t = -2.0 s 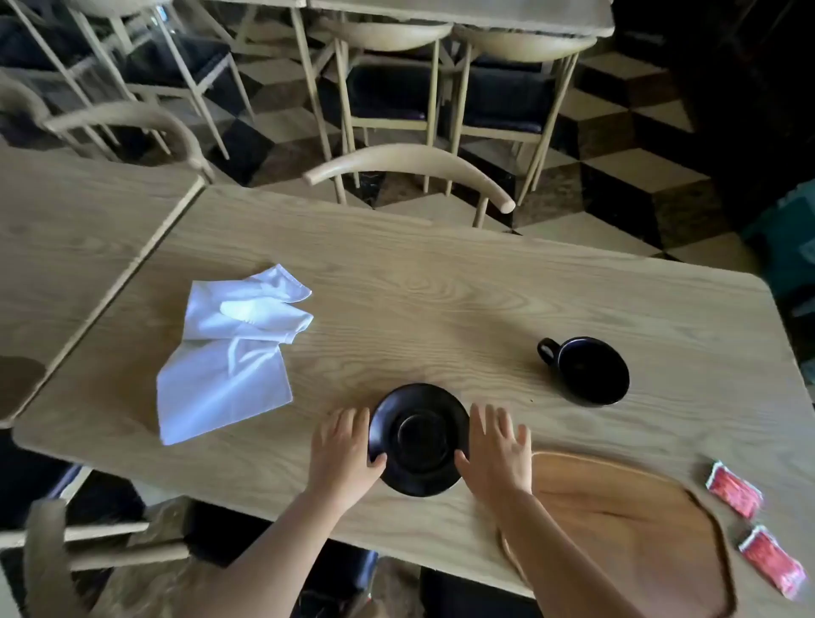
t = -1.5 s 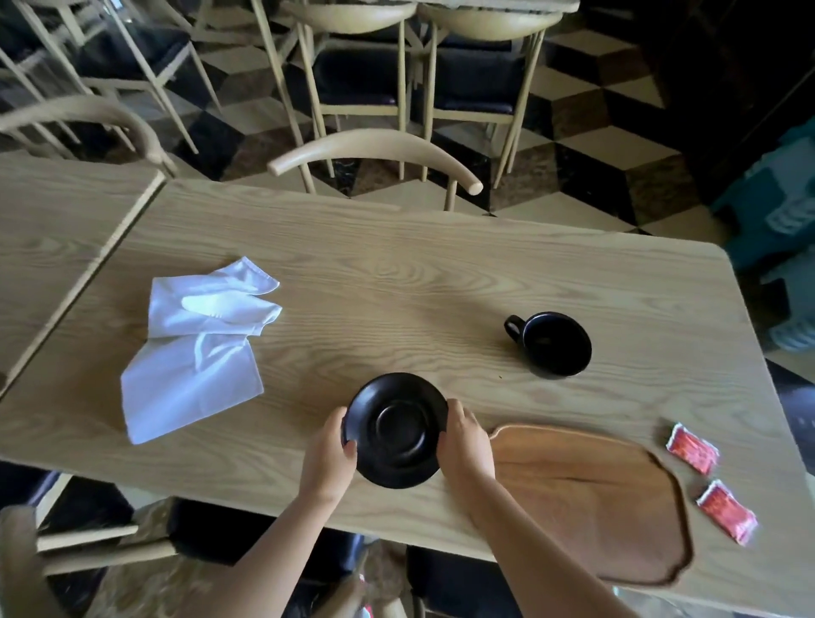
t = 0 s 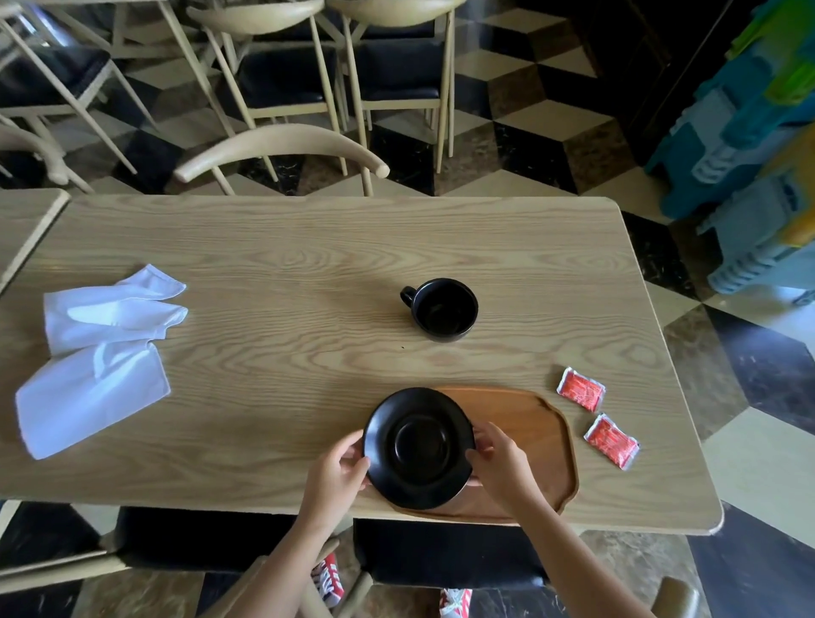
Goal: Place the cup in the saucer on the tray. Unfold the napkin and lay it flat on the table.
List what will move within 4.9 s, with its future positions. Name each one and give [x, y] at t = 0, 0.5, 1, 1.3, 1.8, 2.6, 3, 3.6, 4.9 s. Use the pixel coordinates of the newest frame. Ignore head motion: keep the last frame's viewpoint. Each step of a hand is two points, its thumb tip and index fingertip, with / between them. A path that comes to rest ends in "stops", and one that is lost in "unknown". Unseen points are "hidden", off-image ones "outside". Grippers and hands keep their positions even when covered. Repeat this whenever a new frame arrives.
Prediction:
black cup: [444, 308] [444, 308] [439, 326] [439, 328] [428, 372] [419, 442] stops
left hand: [366, 459]/[365, 433] [411, 350]/[441, 316] [413, 348]/[425, 326] [408, 336]/[396, 321] [394, 378]/[386, 367] [381, 449]/[378, 427] [382, 451]/[376, 428] [332, 454]/[331, 450] outside
right hand: [466, 453]/[460, 426] [467, 352]/[448, 314] [475, 347]/[461, 331] [464, 333]/[467, 309] [459, 385]/[459, 352] [452, 449]/[451, 421] [453, 446]/[454, 419] [421, 418]/[427, 426] [37, 548]/[32, 508]

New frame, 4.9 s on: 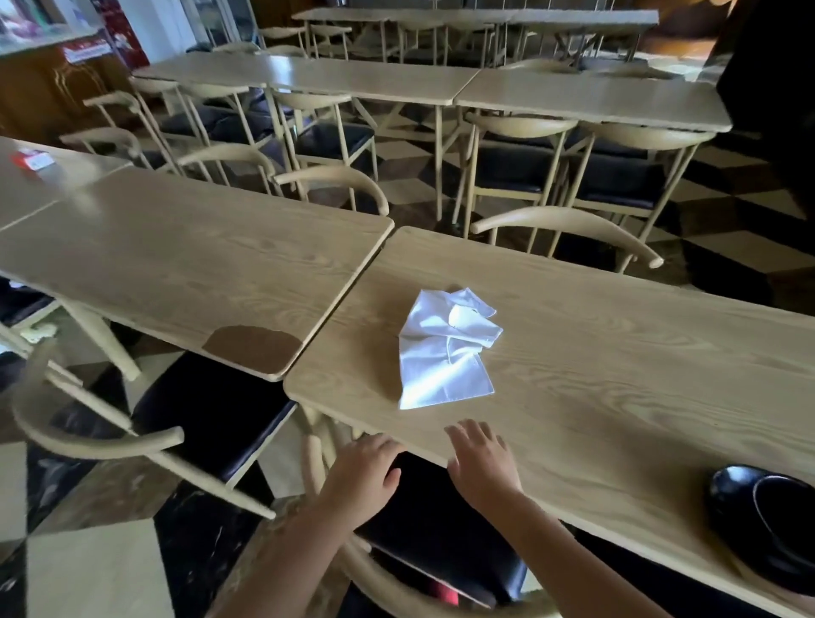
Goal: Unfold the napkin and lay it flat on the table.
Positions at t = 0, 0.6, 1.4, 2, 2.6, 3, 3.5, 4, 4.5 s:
white cloth napkin: [444, 348] [444, 348] [445, 346] [456, 330] [473, 301] [517, 196] [476, 331] [472, 359] [467, 364]
left hand: [401, 460]/[407, 437] [422, 425]/[429, 398] [418, 294]/[427, 293] [394, 275]/[386, 278] [407, 180]/[406, 193] [398, 111]/[410, 112] [381, 370]/[384, 375] [366, 403]/[371, 396] [393, 390]/[398, 369]
right hand: [454, 474]/[448, 442] [457, 416]/[443, 400] [462, 318]/[456, 301] [520, 263]/[514, 265] [590, 205]/[588, 210] [641, 119]/[634, 123] [530, 414]/[524, 411] [516, 461]/[513, 463] [500, 435]/[511, 418]

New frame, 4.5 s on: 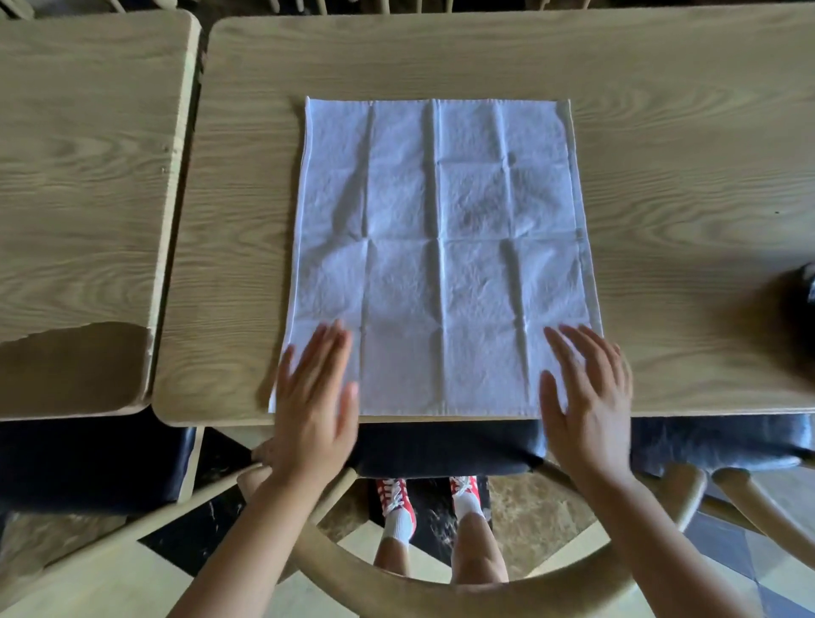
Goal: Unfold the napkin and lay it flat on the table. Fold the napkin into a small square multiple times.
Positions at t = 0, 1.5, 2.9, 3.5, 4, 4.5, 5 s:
white cloth napkin: [441, 252] [441, 252] [441, 252] [441, 252] [440, 257] [440, 257] [439, 339]
left hand: [353, 371]/[345, 326] [381, 220]/[368, 174] [361, 136]/[347, 98] [384, 311]/[379, 243] [347, 418]/[351, 362] [302, 402]/[315, 392] [279, 441]/[284, 449]
right hand: [547, 366]/[550, 329] [540, 328]/[563, 294] [523, 119]/[542, 80] [513, 317]/[518, 253] [525, 413]/[508, 360] [560, 386]/[542, 378] [582, 440]/[570, 440]

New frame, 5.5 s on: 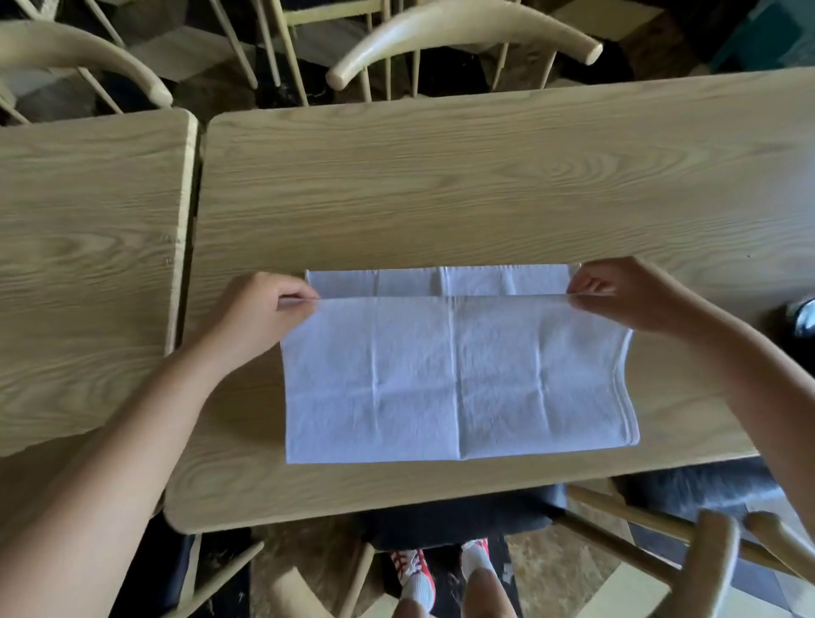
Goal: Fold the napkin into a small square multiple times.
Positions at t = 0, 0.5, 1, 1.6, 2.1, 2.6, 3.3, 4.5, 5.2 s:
white cloth napkin: [456, 366] [448, 348] [449, 345] [445, 349] [445, 349] [445, 349] [445, 349] [451, 367] [397, 350]
left hand: [314, 302]/[324, 308] [320, 269]/[323, 274] [308, 267]/[309, 255] [411, 286]/[400, 243] [329, 315]/[315, 277] [454, 370]/[452, 329] [351, 395]/[322, 353] [489, 385]/[487, 376] [372, 296]/[368, 294]
right hand: [567, 303]/[567, 301] [542, 266]/[543, 263] [556, 259]/[558, 244] [489, 281]/[486, 246] [547, 300]/[557, 260] [456, 385]/[458, 336] [551, 390]/[564, 345] [569, 355]/[572, 365] [389, 405]/[387, 415]

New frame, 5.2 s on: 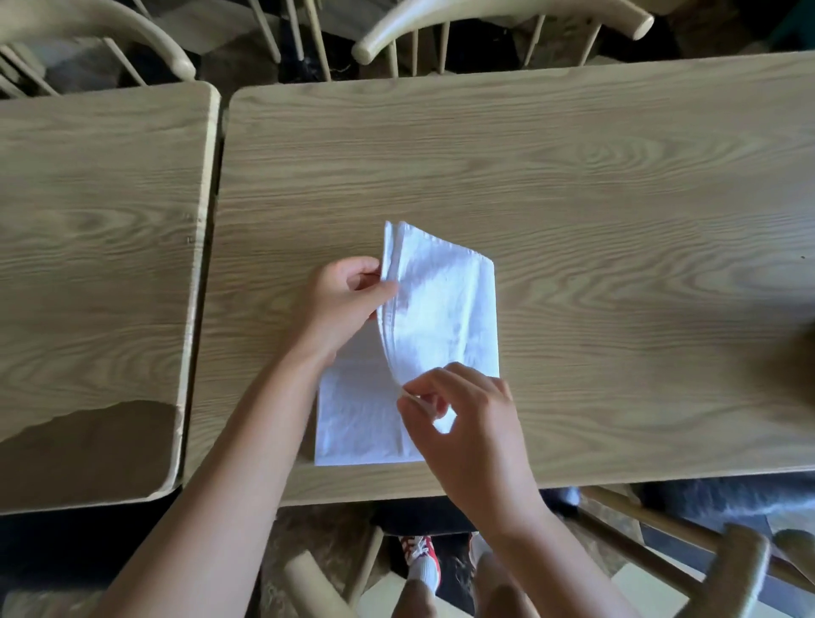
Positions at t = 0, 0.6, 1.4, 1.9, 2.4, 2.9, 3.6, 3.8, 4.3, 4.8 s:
white cloth napkin: [418, 344] [392, 368] [549, 373] [565, 370] [565, 370] [565, 370] [565, 370] [565, 370] [567, 412] [578, 402]
left hand: [394, 286]/[390, 284] [330, 334]/[316, 332] [463, 349]/[463, 349] [548, 325]/[534, 282] [515, 336]/[503, 288] [538, 350]/[513, 299] [534, 427]/[524, 379] [520, 442]/[515, 386] [467, 509]/[511, 433] [469, 444]/[497, 419]
right hand: [408, 401]/[406, 411] [413, 378]/[416, 357] [611, 336]/[611, 350] [581, 317]/[587, 268] [578, 332]/[572, 280] [604, 327]/[610, 278] [621, 424]/[611, 371] [624, 424]/[615, 373] [633, 486]/[618, 417] [675, 450]/[640, 426]

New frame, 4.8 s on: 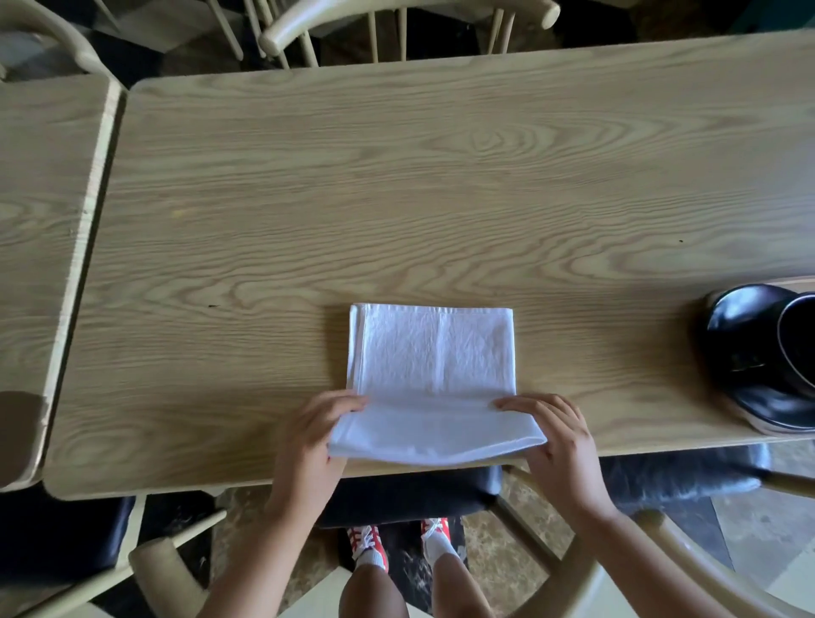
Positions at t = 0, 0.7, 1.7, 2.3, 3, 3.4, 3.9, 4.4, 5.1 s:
white cloth napkin: [436, 385] [436, 349] [433, 345] [432, 372] [409, 373] [407, 379] [405, 390] [402, 373] [394, 351]
left hand: [338, 429]/[360, 403] [360, 350]/[356, 363] [419, 358]/[413, 311] [400, 342]/[430, 307] [442, 396]/[475, 347] [378, 434]/[388, 371] [370, 472]/[390, 395] [353, 420]/[385, 390] [354, 357]/[338, 340]
right hand: [530, 431]/[500, 408] [517, 357]/[513, 373] [445, 359]/[444, 312] [440, 438]/[462, 382] [456, 467]/[438, 425] [460, 450]/[442, 425] [458, 434]/[450, 435] [451, 405]/[438, 389] [428, 349]/[443, 347]

